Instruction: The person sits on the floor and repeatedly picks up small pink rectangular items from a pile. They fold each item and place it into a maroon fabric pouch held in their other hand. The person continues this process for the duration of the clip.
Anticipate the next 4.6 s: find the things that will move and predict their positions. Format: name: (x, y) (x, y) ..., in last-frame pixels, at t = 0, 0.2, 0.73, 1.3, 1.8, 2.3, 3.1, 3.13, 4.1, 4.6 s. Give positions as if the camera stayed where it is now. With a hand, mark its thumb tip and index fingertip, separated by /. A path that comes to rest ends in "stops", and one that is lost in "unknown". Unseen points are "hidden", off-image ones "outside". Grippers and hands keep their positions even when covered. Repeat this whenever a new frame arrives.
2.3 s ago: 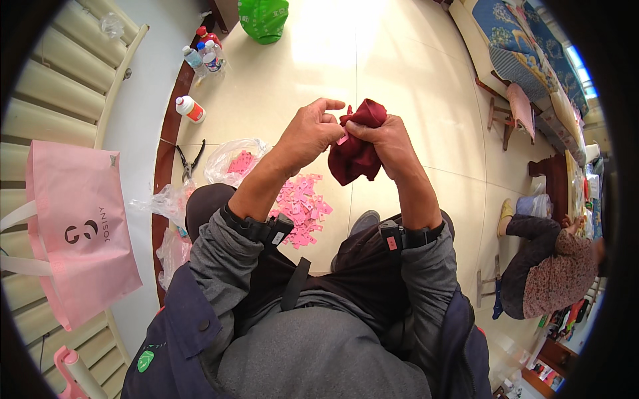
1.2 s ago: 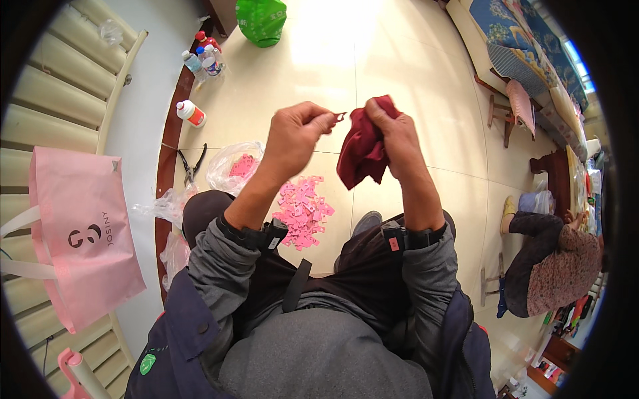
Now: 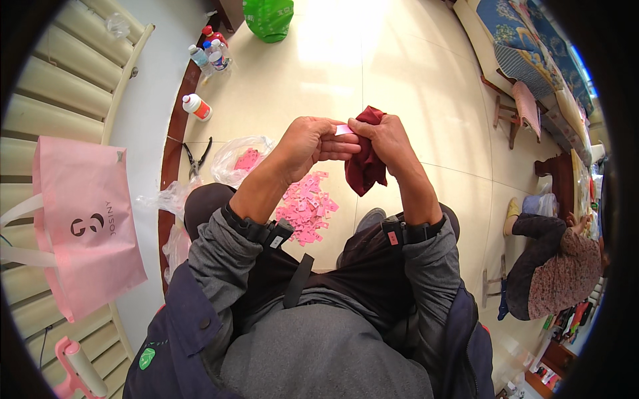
maroon cloth: (365, 155) (375, 147) (373, 144) (440, 156) (451, 154) (442, 154) (406, 157) (406, 157) (422, 158) (412, 164)
small pink plastic piece: (343, 130) (343, 130) (340, 205) hidden hidden hidden hidden hidden hidden hidden
left hand: (332, 124)/(348, 128) (321, 128)/(333, 130) (305, 156)/(306, 158) (324, 221)/(319, 211) (333, 206)/(329, 198) (364, 169)/(365, 169) (242, 151)/(237, 154) (239, 154)/(234, 157) (321, 212)/(312, 210) (329, 190)/(329, 192)
right hand: (353, 122)/(358, 134) (359, 119)/(366, 132) (355, 120)/(373, 128) (427, 137)/(430, 140) (437, 146)/(439, 145) (435, 140)/(435, 149) (398, 141)/(400, 142) (399, 141)/(400, 142) (416, 153)/(421, 153) (405, 146)/(410, 156)

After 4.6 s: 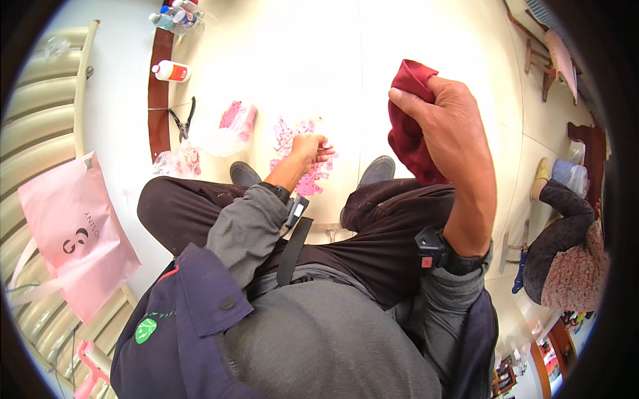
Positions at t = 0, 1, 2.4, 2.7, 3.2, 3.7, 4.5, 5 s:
maroon cloth: (411, 120) (335, 82) (322, 67) (318, 66) (319, 67) (326, 68) (327, 77) (331, 80)
small pink plastic piece: (324, 150) (310, 50) (290, 29) (295, 31) (298, 36) (299, 37) (305, 44) (349, 24)
left hand: (325, 138)/(326, 140) (302, 38)/(308, 48) (266, 27)/(276, 31) (276, 26)/(287, 32) (280, 33)/(291, 34) (278, 33)/(287, 36) (294, 35)/(308, 45) (282, 33)/(298, 25)
right hand: (398, 94)/(409, 107) (319, 54)/(324, 55) outside/(325, 9) (315, 18)/(314, 11) (306, 26)/(311, 24) (313, 23)/(317, 27) (314, 29)/(320, 40) (348, 21)/(338, 27)

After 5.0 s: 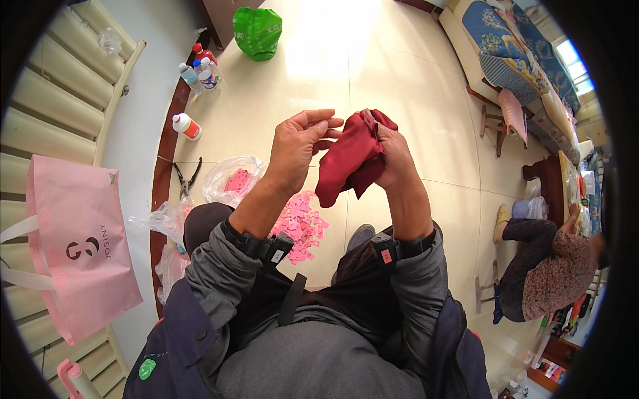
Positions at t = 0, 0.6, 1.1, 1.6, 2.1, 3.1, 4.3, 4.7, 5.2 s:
maroon cloth: (352, 156) (348, 169) (344, 169) (354, 150) (356, 143) (356, 144) (347, 164) (381, 169) (397, 166)
small pink plastic piece: (368, 119) (359, 130) (331, 122) (333, 135) (342, 148) (341, 142) (329, 152) (304, 162) hidden
left hand: (329, 119)/(335, 114) (348, 131)/(353, 131) (323, 114)/(328, 117) (334, 127)/(338, 131) (340, 138)/(335, 121) (341, 135)/(333, 122) (330, 152)/(325, 140) (301, 167)/(297, 162) (220, 178)/(224, 178)
right hand: (367, 117)/(362, 120) (355, 124)/(345, 125) (343, 127)/(333, 135) (352, 124)/(342, 122) (343, 127)/(345, 128) (347, 121)/(347, 127) (342, 138)/(338, 147) (377, 146)/(375, 149) (392, 147)/(390, 152)

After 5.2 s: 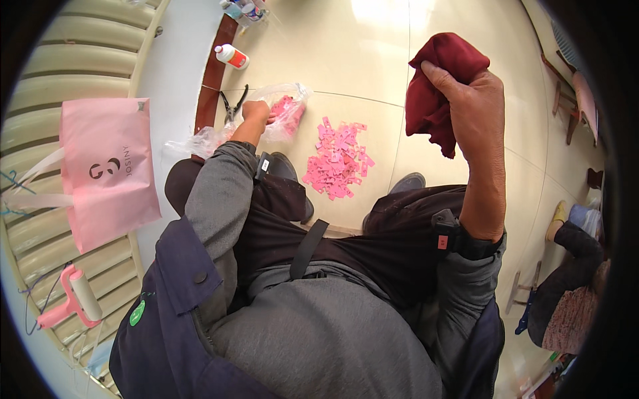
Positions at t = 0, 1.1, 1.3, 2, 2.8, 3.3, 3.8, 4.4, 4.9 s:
maroon cloth: (437, 90) (452, 89) (454, 90) (431, 90) (387, 88) (376, 84) (377, 86) (383, 86) (386, 88)
small pink plastic piece: hidden hidden hidden (351, 134) (358, 62) (355, 53) (364, 54) (360, 45) (367, 54)
left hand: (263, 104)/(268, 104) (342, 151)/(345, 146) (342, 149)/(345, 145) (347, 131)/(343, 131) (353, 94)/(356, 83) (350, 54)/(352, 65) (359, 52)/(359, 61) (357, 44)/(358, 54) (356, 47)/(355, 57)
right hand: (430, 63)/(430, 73) (431, 82)/(438, 80) (432, 81)/(439, 78) (419, 76)/(424, 85) (373, 71)/(369, 63) (363, 70)/(364, 63) (365, 73)/(367, 69) (372, 62)/(375, 60) (384, 56)/(379, 58)

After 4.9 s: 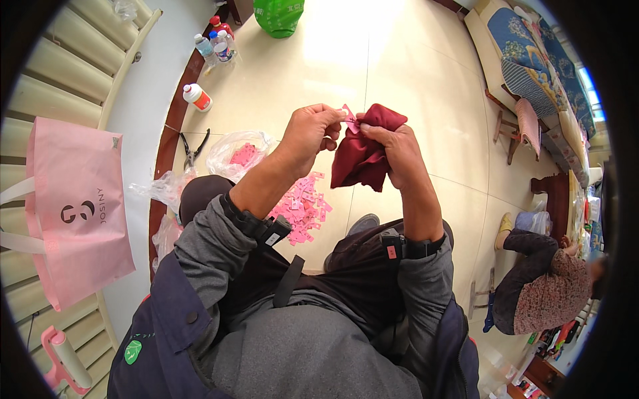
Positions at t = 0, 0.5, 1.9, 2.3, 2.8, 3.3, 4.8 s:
maroon cloth: (364, 150) (374, 138) (341, 143) (346, 152) (341, 153) (308, 134) (302, 135)
small pink plastic piece: (350, 119) (356, 136) (282, 152) (246, 155) hidden hidden hidden
left hand: (341, 111)/(340, 121) (352, 129)/(350, 125) (280, 156)/(281, 145) (241, 154)/(242, 154) (223, 134)/(225, 133) (203, 129)/(202, 121) (221, 156)/(235, 157)
right hand: (365, 122)/(360, 122) (361, 122)/(364, 122) (330, 121)/(330, 131) (337, 138)/(344, 141) (339, 144)/(338, 143) (312, 123)/(308, 123) (325, 205)/(326, 214)

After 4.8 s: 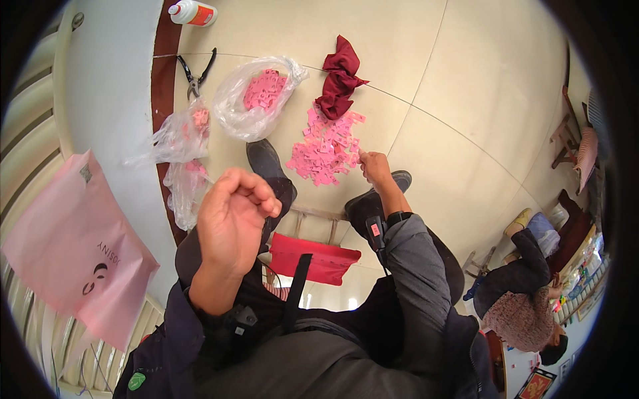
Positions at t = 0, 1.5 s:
left hand: (232, 175)/(254, 178) (517, 367)/(525, 360)

